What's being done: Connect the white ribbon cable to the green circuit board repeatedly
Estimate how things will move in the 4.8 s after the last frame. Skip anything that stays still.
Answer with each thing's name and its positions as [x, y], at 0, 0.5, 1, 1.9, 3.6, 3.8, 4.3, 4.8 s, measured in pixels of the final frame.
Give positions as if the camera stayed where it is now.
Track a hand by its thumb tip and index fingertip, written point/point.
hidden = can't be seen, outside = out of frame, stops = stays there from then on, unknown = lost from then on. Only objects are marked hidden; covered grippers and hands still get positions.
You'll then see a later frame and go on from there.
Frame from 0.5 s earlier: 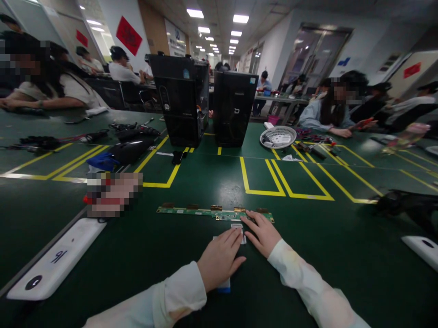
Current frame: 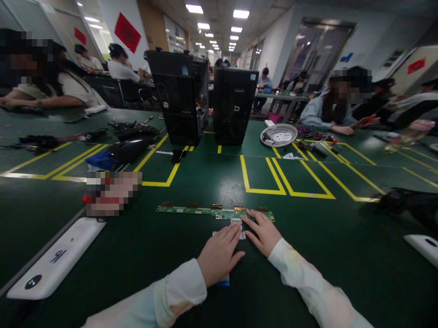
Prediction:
white ribbon cable with blue tip: [223, 250] [223, 249] [222, 248] [222, 248] [346, 228] [347, 222] [349, 231] [288, 238]
long green circuit board: [216, 212] [216, 212] [216, 212] [216, 212] [370, 226] [370, 223] [375, 229] [375, 229]
left hand: [245, 254]/[243, 230] [241, 249]/[244, 230] [238, 247]/[244, 228] [164, 200]/[162, 192] [166, 203]/[164, 194] stops
right hand: [247, 230]/[240, 216] [251, 230]/[240, 217] [252, 229]/[241, 216] [250, 229]/[240, 217] [363, 245]/[374, 244] [360, 239]/[371, 238] [360, 240]/[370, 241] [308, 243]/[301, 228]

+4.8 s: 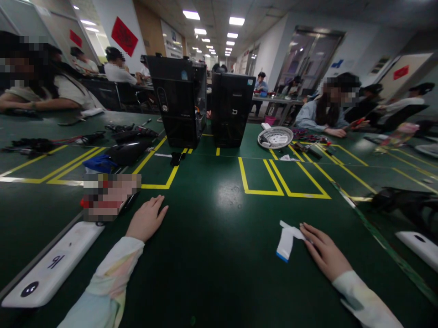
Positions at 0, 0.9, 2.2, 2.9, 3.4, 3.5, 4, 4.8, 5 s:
white ribbon cable with blue tip: [287, 238] [175, 268] [175, 267] [175, 267] [175, 267] [175, 267] [175, 267] [202, 268] [208, 266]
long green circuit board: [370, 228] [370, 228] [347, 226] [264, 221] [223, 218] [220, 218] stops
left hand: [167, 207]/[163, 196] [168, 208]/[165, 196] [168, 209]/[165, 197] [165, 205]/[165, 198] [165, 202]/[164, 199] [165, 203]/[164, 199] [178, 220]/[182, 207] [220, 277]/[226, 250] [230, 272]/[235, 246]
right hand: [306, 242]/[299, 228] [199, 266]/[191, 244] [354, 247]/[357, 239] [279, 243]/[272, 225] [236, 235]/[231, 221] [232, 236]/[227, 221] [232, 239]/[226, 220] [227, 240]/[223, 219] [248, 234]/[240, 221]

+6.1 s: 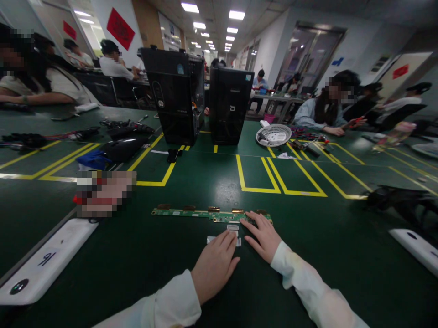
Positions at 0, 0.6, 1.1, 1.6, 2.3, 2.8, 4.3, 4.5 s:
white ribbon cable with blue tip: [217, 255] [219, 252] [219, 252] [219, 252] [219, 252] [220, 252] hidden [345, 227]
long green circuit board: [212, 215] [213, 215] [213, 214] [212, 215] [213, 215] [213, 216] hidden [366, 226]
left hand: [238, 257]/[239, 239] [241, 255]/[240, 235] [240, 252]/[241, 234] [235, 246]/[241, 232] [160, 197]/[163, 192] stops
right hand: [246, 236]/[240, 220] [246, 236]/[240, 220] [246, 238]/[240, 221] [246, 238]/[240, 221] [248, 236]/[240, 220] [239, 244]/[230, 230] unknown

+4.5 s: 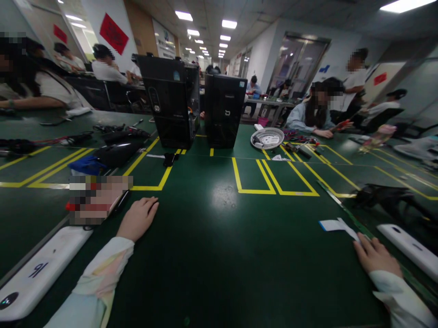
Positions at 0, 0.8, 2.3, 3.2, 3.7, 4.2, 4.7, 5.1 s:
white ribbon cable with blue tip: [337, 225] [329, 224] [170, 277] stops
long green circuit board: [356, 223] [353, 219] [353, 219] [325, 225] [312, 229] [233, 211] [203, 218] [200, 217]
right hand: [356, 237]/[358, 233] [340, 232]/[345, 230] [268, 207]/[276, 196] unknown

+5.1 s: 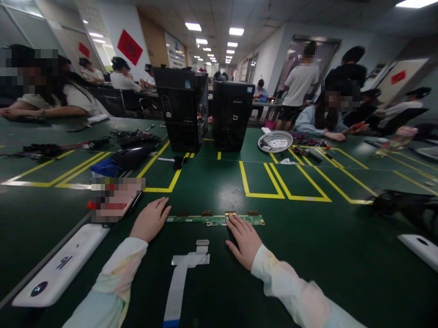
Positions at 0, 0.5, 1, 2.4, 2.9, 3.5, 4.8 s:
white ribbon cable with blue tip: [179, 278] [177, 278] [202, 265] [213, 257] [212, 257] [211, 255] [282, 283]
long green circuit board: [208, 220] [209, 220] [208, 220] [207, 217] [208, 216] [209, 219] [284, 242]
left hand: [170, 206]/[168, 198] [198, 269]/[208, 249] [230, 266]/[232, 243] [229, 252]/[234, 235] [226, 250]/[234, 236] [176, 202]/[177, 196] [172, 202]/[172, 198]
right hand: [227, 241]/[226, 221] [241, 239]/[236, 221] [241, 240]/[234, 224] [242, 241]/[235, 225] [242, 241]/[235, 225] [242, 241]/[235, 224] [312, 297]/[300, 268]

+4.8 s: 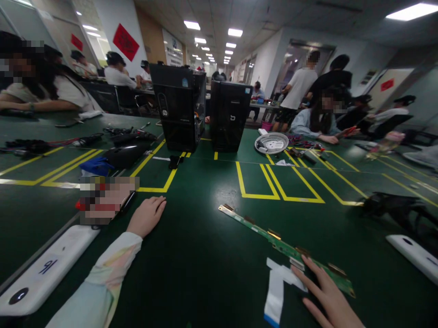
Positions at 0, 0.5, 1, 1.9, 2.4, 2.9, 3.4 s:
white ribbon cable with blue tip: [276, 283] [313, 259] [339, 242] [345, 247] [264, 241] [166, 279] [162, 286]
long green circuit board: [279, 243] [330, 243] [367, 242] [361, 233] stops

